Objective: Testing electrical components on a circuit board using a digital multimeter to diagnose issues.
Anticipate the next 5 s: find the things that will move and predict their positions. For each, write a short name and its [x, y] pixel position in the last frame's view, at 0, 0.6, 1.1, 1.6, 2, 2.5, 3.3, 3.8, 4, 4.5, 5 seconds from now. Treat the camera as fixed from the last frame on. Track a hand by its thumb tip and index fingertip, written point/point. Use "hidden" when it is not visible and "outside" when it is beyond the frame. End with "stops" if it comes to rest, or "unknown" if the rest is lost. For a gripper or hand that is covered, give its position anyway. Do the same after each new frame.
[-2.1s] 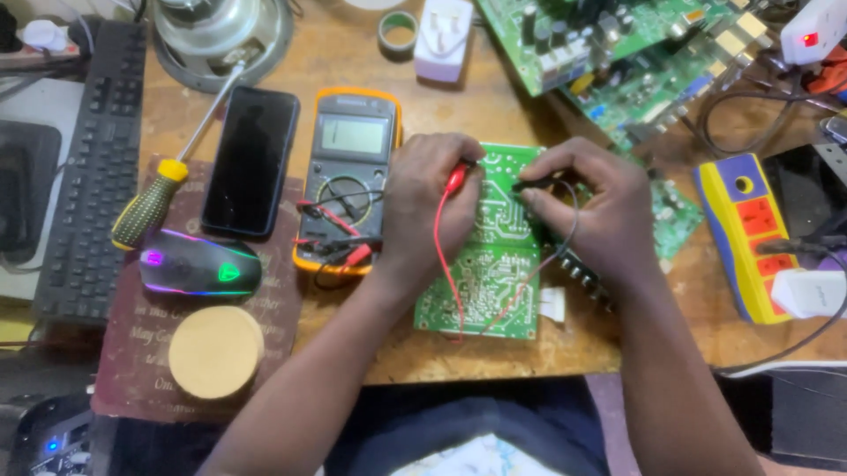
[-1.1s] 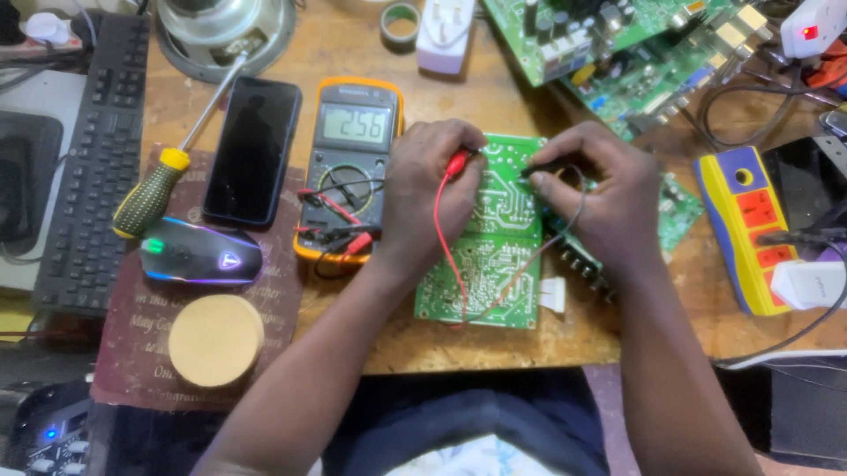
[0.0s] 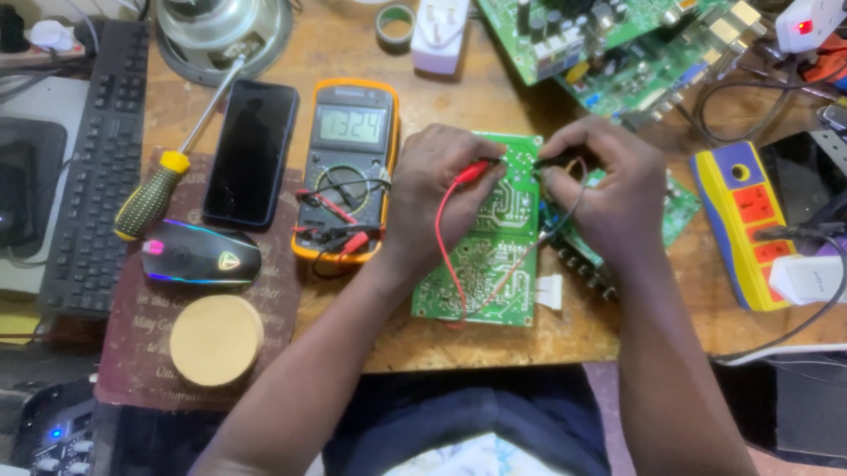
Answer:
red alligator clip test lead: [472, 172] [481, 176] [488, 183] [478, 172] [445, 157] [426, 194] [471, 357] [487, 362] [492, 360] [492, 361] [489, 351]
black alligator clip test lead: [556, 161] [560, 149] [564, 150] [565, 146] [561, 147] [600, 202] [563, 281] [563, 270] [560, 270] stops
left hand: [508, 172]/[504, 159] [505, 171]/[512, 162] [513, 176]/[524, 162] [505, 169]/[508, 154] [471, 142]/[474, 132] [467, 182]/[468, 173] [505, 331]/[507, 324] [521, 329]/[523, 322] [524, 329]/[525, 322] [522, 328]/[525, 321] [513, 316]/[521, 306]
right hand: [545, 173]/[546, 160] [549, 166]/[552, 149] [555, 164]/[556, 148] [557, 160]/[560, 143] [547, 163]/[554, 144] [563, 199]/[579, 190] [545, 281]/[558, 265] [548, 275]/[568, 253] [545, 277]/[561, 257] [546, 276]/[558, 257] [541, 278]/[554, 260]

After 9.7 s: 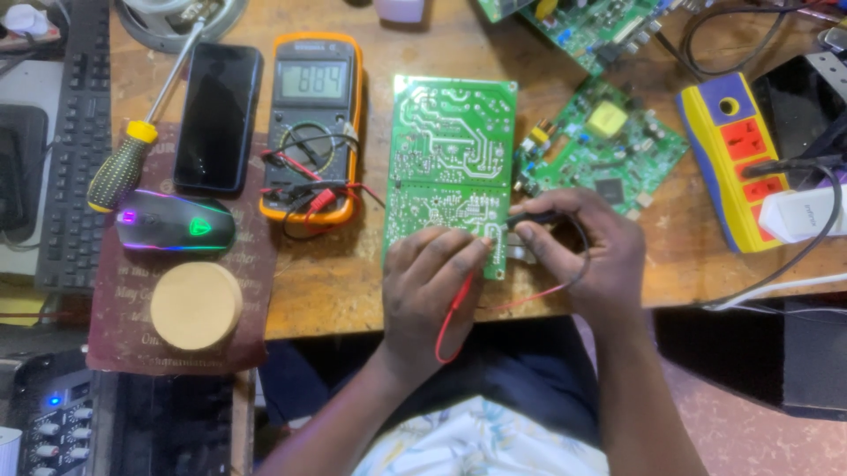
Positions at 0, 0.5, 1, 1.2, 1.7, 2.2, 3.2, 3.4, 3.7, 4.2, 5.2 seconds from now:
red alligator clip test lead: [463, 291] [463, 290] [462, 290] [457, 293] [362, 243] [364, 242] [357, 248] [357, 251] [352, 255] [356, 251] [364, 257]
black alligator clip test lead: [533, 218] [533, 219] [535, 218] [548, 217] [552, 213] [542, 214] [539, 217] [541, 224] [542, 232] [499, 235] [510, 247]
left hand: [487, 254]/[492, 245] [486, 254]/[490, 245] [487, 253]/[490, 245] [482, 254]/[486, 250] [384, 218]/[378, 208] [388, 217]/[386, 217] [384, 231]/[386, 226] [385, 232]/[388, 227] [385, 238]/[383, 232] [392, 235]/[387, 226] [408, 235]/[393, 229]
right hand: [519, 221]/[529, 204] [519, 222]/[529, 203] [524, 220]/[537, 204] [535, 219]/[551, 210] [535, 217]/[542, 201] [519, 222]/[526, 207] [525, 222]/[527, 204] [522, 228]/[525, 211] [524, 233]/[529, 222] [480, 238]/[487, 221] [491, 245]/[496, 240]

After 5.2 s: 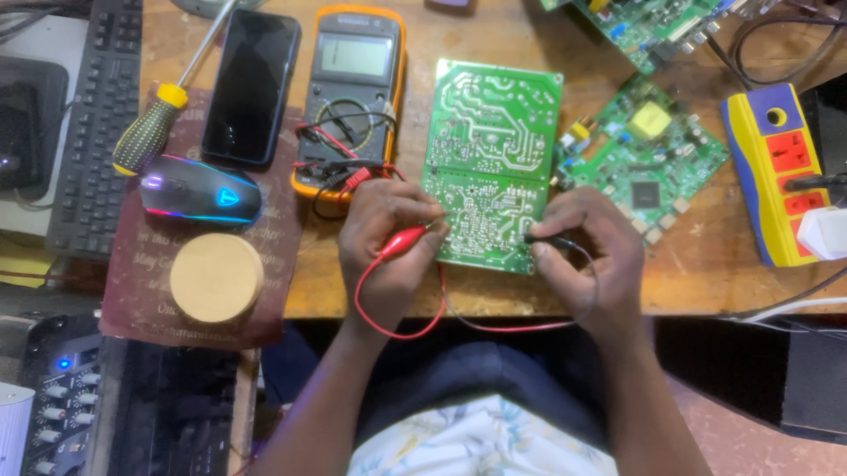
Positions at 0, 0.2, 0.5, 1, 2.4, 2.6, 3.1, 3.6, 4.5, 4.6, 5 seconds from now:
green and yellow power supply circuit board: [490, 165] [490, 165] [490, 165] [490, 165] [479, 165] [506, 174] [577, 187] [578, 186] [512, 171] [511, 170] [498, 163]
red alligator clip test lead: [404, 241] [404, 241] [409, 232] [414, 231] [391, 269] [431, 301] [448, 262] [466, 272] [406, 269] [403, 268] [409, 281]
black alligator clip test lead: [552, 242] [552, 238] [554, 235] [563, 227] [554, 228] hidden hidden hidden hidden hidden hidden
left hand: [450, 222]/[437, 214] [454, 225]/[444, 215] [452, 223]/[438, 210] [455, 219]/[440, 213] [451, 261]/[440, 195] [489, 274]/[480, 204] [489, 235]/[504, 228] [506, 266]/[515, 209] [433, 242]/[458, 213] [426, 244]/[456, 214] [454, 248]/[469, 213]
right hand: [533, 239]/[537, 234] [535, 235]/[537, 230] [536, 235]/[540, 228] [541, 225]/[547, 219] [533, 217]/[516, 199] [580, 203]/[560, 186] [664, 204]/[620, 172] [683, 226]/[624, 166] [582, 207]/[570, 183] [581, 208]/[569, 183] [609, 209]/[584, 174]

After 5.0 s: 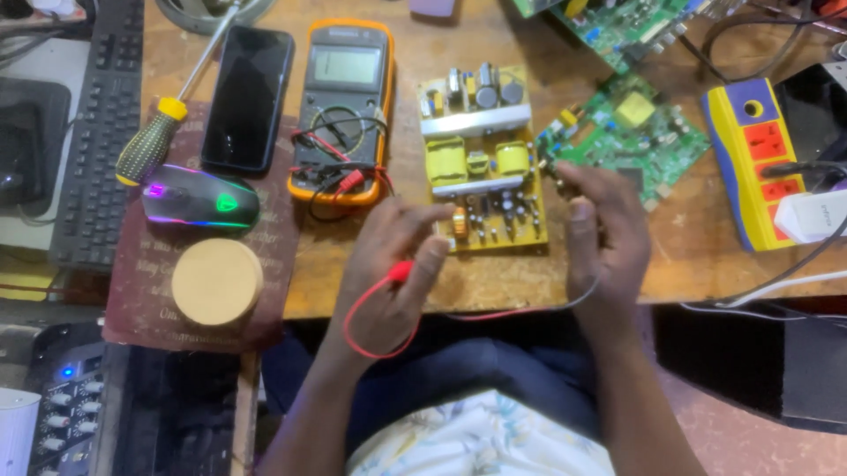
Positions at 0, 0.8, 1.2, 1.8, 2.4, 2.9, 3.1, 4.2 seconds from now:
red alligator clip test lead: [400, 272] [408, 259] [411, 249] [431, 265] [431, 267] [431, 265] [431, 266] [445, 279]
black alligator clip test lead: hidden hidden [541, 248] [501, 252] [496, 256] [499, 258] [498, 260] [492, 271]
left hand: [441, 239]/[455, 207] [444, 259]/[445, 245] [440, 253]/[441, 243] [453, 252]/[442, 256] [447, 255]/[444, 263] [451, 253]/[445, 263] [452, 254]/[445, 262] [477, 281]/[474, 270]
right hand: [585, 198]/[562, 166] [573, 240]/[524, 226] [512, 255]/[516, 238] [480, 245]/[492, 238] [474, 248]/[486, 246] [480, 247]/[488, 247] [478, 250]/[485, 249] [470, 281]/[462, 246]

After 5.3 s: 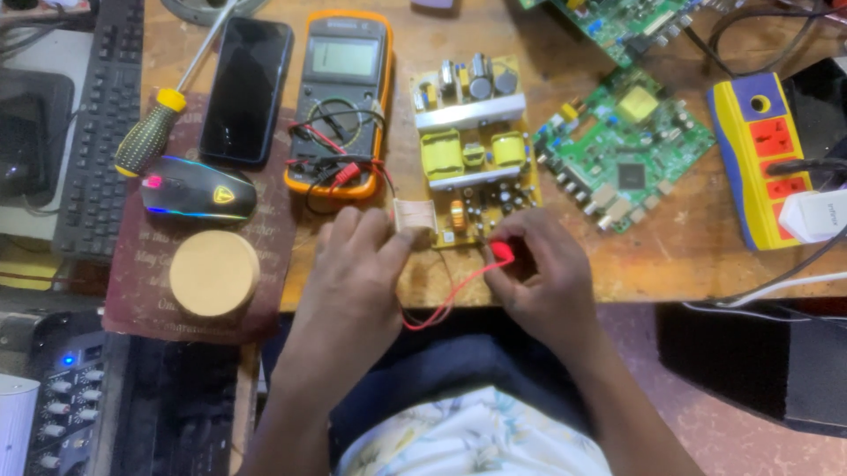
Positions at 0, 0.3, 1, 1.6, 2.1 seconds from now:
black alligator clip test lead: [417, 253] [395, 249] [426, 256] [425, 260] [429, 269]
left hand: [392, 277]/[424, 231] [410, 240]/[416, 244] [452, 240]/[447, 255] [450, 255]/[442, 254] [450, 261]/[445, 265]
right hand: [497, 256]/[499, 244] [491, 253]/[494, 241] [487, 244]/[481, 239] stops

